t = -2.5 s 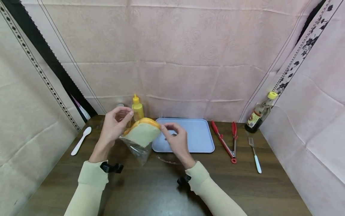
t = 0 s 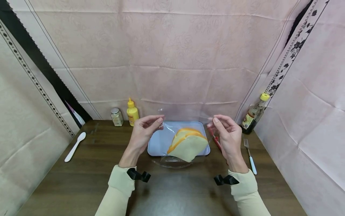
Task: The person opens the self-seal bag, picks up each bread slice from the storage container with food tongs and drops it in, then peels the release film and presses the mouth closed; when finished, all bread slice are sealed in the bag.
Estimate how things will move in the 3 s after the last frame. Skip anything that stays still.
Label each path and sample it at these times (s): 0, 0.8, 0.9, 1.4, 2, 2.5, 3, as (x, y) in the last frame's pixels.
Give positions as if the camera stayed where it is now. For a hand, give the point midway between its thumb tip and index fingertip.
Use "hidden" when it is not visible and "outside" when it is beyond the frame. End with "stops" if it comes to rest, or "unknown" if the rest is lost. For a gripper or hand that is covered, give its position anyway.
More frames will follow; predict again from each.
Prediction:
clear self-seal bag with bread slices: (187, 141) (185, 145) (185, 145) (184, 146) (185, 142) (171, 137) (122, 152)
left hand: (162, 119) (156, 123) (155, 123) (155, 123) (159, 123) (141, 115) (105, 121)
right hand: (213, 119) (216, 124) (216, 126) (214, 128) (211, 125) (193, 119) (147, 123)

